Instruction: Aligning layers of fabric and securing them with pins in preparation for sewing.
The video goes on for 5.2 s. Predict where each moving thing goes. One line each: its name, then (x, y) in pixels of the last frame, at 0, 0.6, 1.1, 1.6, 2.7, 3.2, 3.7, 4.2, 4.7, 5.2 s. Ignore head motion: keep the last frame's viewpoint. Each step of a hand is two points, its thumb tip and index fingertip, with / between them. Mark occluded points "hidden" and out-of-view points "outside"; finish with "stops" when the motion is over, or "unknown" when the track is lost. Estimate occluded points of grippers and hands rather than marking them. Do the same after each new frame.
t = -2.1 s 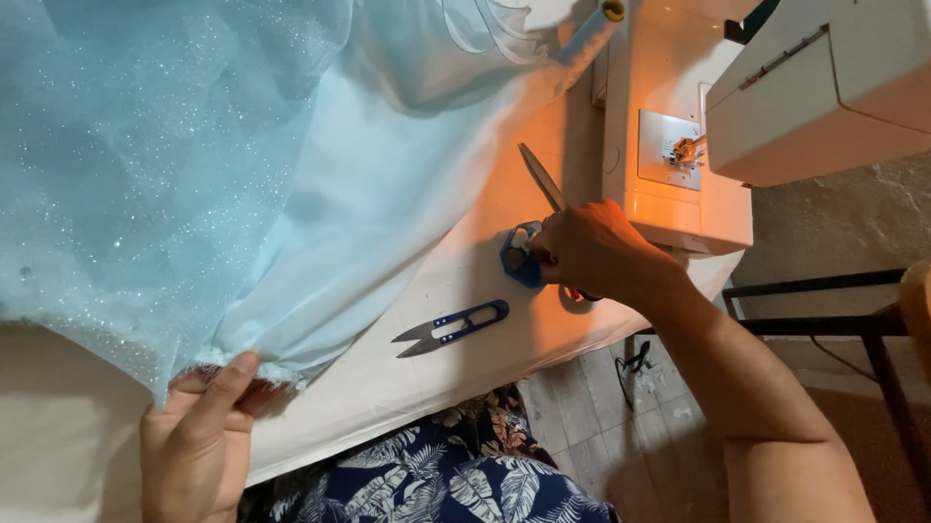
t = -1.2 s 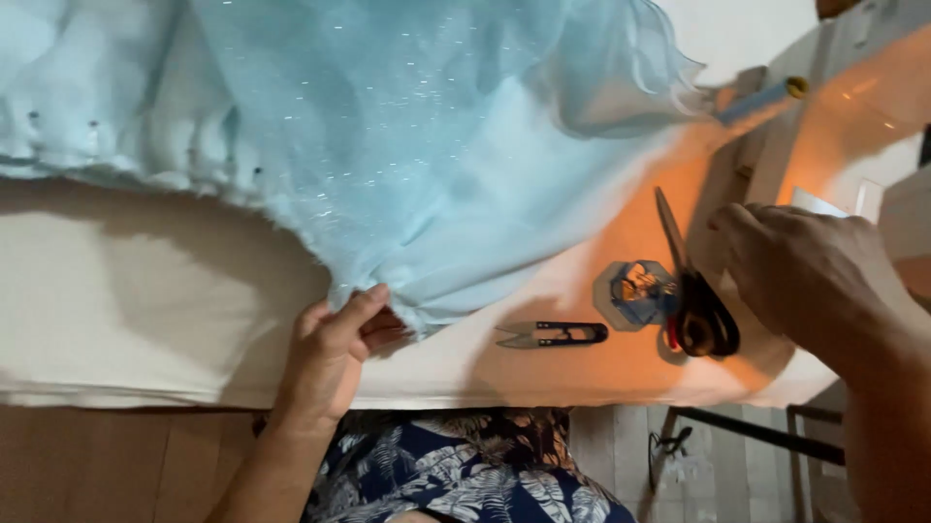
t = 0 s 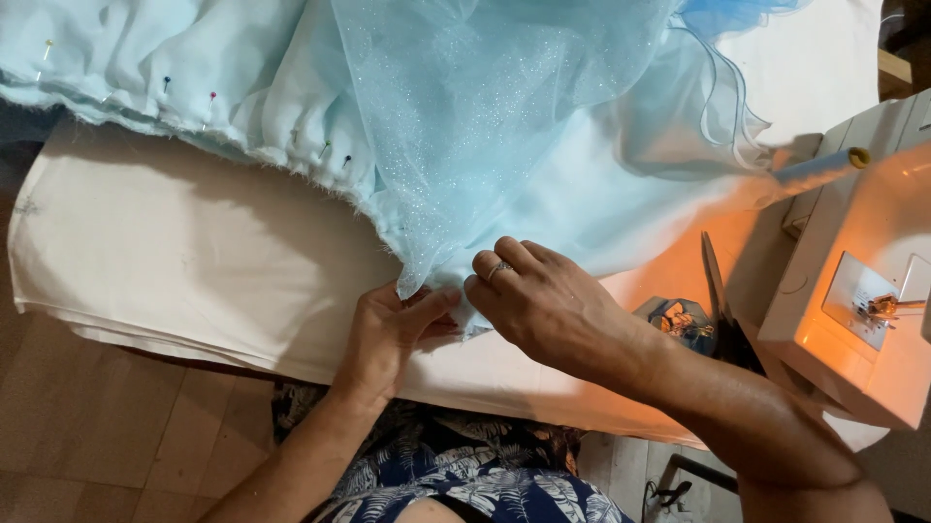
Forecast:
blue thread snips: (577, 358) (577, 358) (577, 358) (577, 358) (577, 358) (577, 358) (580, 359) (524, 345) (469, 324) (455, 106)
left hand: (472, 289)/(454, 307) (472, 291)/(449, 306) (472, 291)/(453, 305) (467, 291)/(453, 303) (447, 300)/(453, 308) (444, 301)/(453, 303) (428, 293)/(388, 257) (404, 257)/(407, 244) (397, 252)/(408, 246) (405, 255)/(408, 250)
right hand: (482, 281)/(494, 301) (483, 280)/(495, 304) (472, 285)/(484, 301) (478, 263)/(485, 287) (472, 283)/(467, 287) (506, 276)/(504, 271) (585, 376)/(594, 355) (522, 360)/(520, 348) (442, 334)/(438, 317) (448, 114)/(428, 99)

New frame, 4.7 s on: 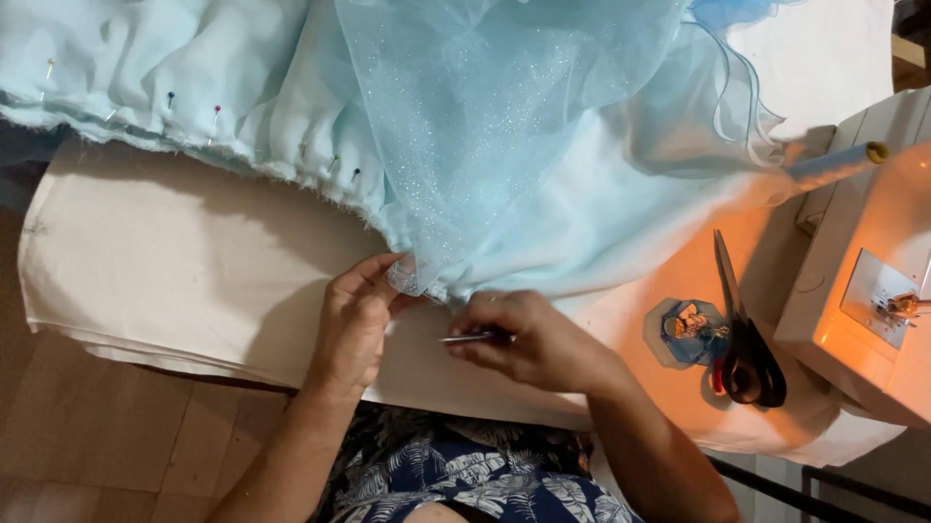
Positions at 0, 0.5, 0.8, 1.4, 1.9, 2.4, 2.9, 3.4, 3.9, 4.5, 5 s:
light blue satin and glitter tulle skirt: (451, 128) (438, 125) (434, 116) (432, 127) (429, 128) (425, 128) stops
blue thread snips: (480, 337) (454, 115) (260, 142) (467, 312) (459, 327) (461, 326) (461, 323) (464, 323) (459, 364) (592, 364) (584, 341)
left hand: (405, 264)/(416, 257) (413, 268)/(417, 261) (398, 266)/(403, 272) (412, 272)/(412, 287) (415, 275)/(414, 276) (417, 272)/(415, 279) (415, 274)/(412, 271) (408, 267)/(414, 277) (333, 247)/(344, 276) (248, 203)/(268, 239) (411, 264)/(423, 257)
right hand: (454, 349)/(450, 332) (454, 125)/(435, 110) (263, 142)/(238, 159) (475, 253)/(425, 306) (448, 275)/(436, 323) (444, 276)/(439, 318) (443, 274)/(440, 316) (445, 272)/(442, 313) (432, 324)/(430, 377) (574, 376)/(567, 345) (589, 355)/(584, 334)

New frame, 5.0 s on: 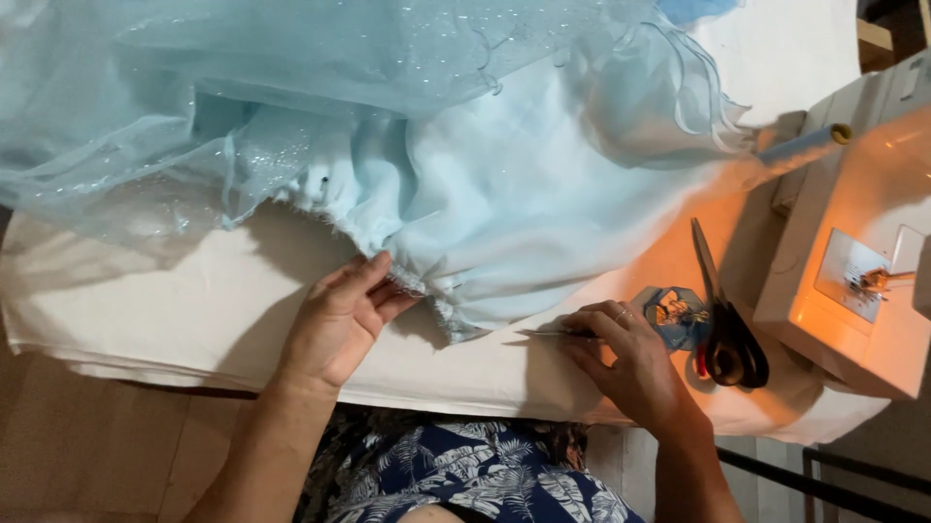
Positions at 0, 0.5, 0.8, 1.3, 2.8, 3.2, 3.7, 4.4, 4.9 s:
light blue satin and glitter tulle skirt: (386, 131) (478, 145) (476, 144) (466, 148) (379, 131) (383, 128) stops
left hand: (384, 265)/(396, 258) (407, 264)/(406, 249) (407, 266)/(401, 239) (396, 268)/(399, 239) (430, 260)/(413, 275) (430, 261)/(416, 270) (426, 263)/(417, 269) (417, 266)/(415, 276) (419, 272)/(416, 278)
right hand: (569, 347)/(563, 327) (653, 327)/(652, 314) (703, 309)/(702, 315) (687, 313)/(694, 315) (435, 248)/(425, 250) (431, 250)/(421, 251) (435, 243)/(439, 247) stops

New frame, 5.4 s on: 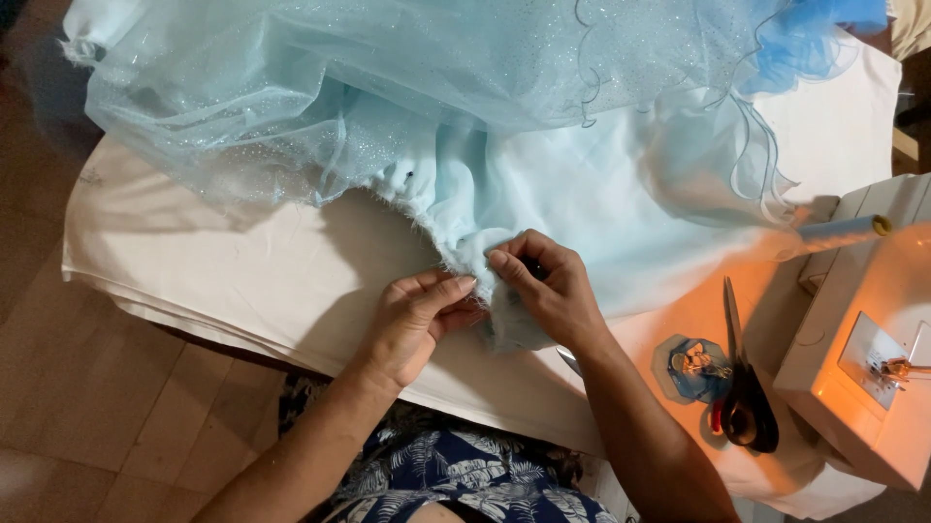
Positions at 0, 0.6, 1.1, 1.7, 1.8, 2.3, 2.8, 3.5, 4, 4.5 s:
light blue satin and glitter tulle skirt: (476, 131) (476, 129) (478, 130) (472, 116) (467, 114) (486, 132) (483, 130) (474, 122) (464, 126) (468, 130)
left hand: (476, 276)/(472, 280) (451, 284)/(465, 260) (433, 259)/(438, 241) (403, 169)/(396, 181) (394, 171)/(387, 186) (404, 194)/(394, 219) (418, 220)/(401, 216) (410, 221)/(396, 228) (407, 229)/(393, 222) (399, 231)/(391, 223)
right hand: (492, 254)/(493, 268) outside outside (481, 271)/(469, 267) (480, 278)/(470, 274) (471, 306)/(462, 300) (467, 308)/(459, 293) (442, 280)/(445, 260) (395, 213)/(400, 204) (390, 320)/(392, 295)

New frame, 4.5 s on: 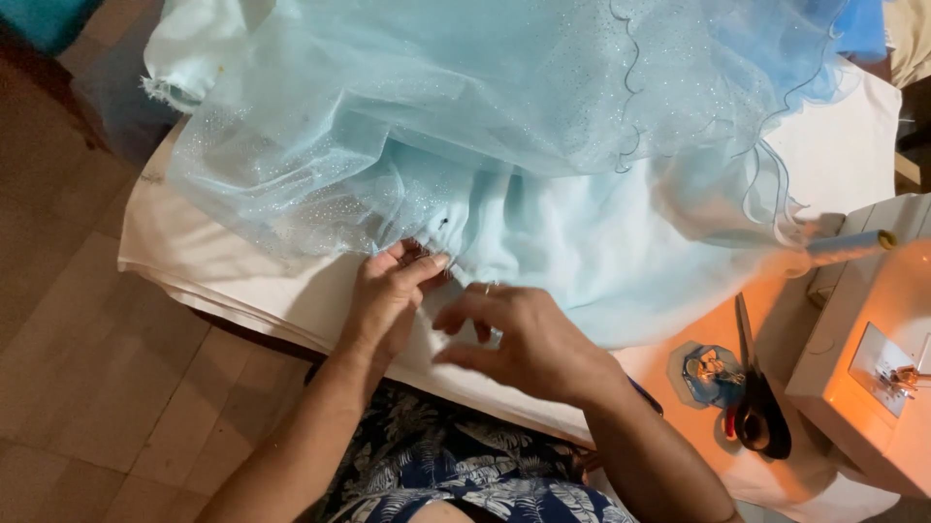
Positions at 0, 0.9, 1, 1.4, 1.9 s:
left hand: (441, 263)/(431, 254) (434, 248)/(436, 258) (431, 245)/(434, 253) (426, 244)/(437, 262) (413, 272)/(418, 257)
right hand: (444, 354)/(446, 331) (463, 276)/(463, 276) (452, 257)/(459, 257) (439, 241)/(448, 248) (428, 377)/(438, 350)

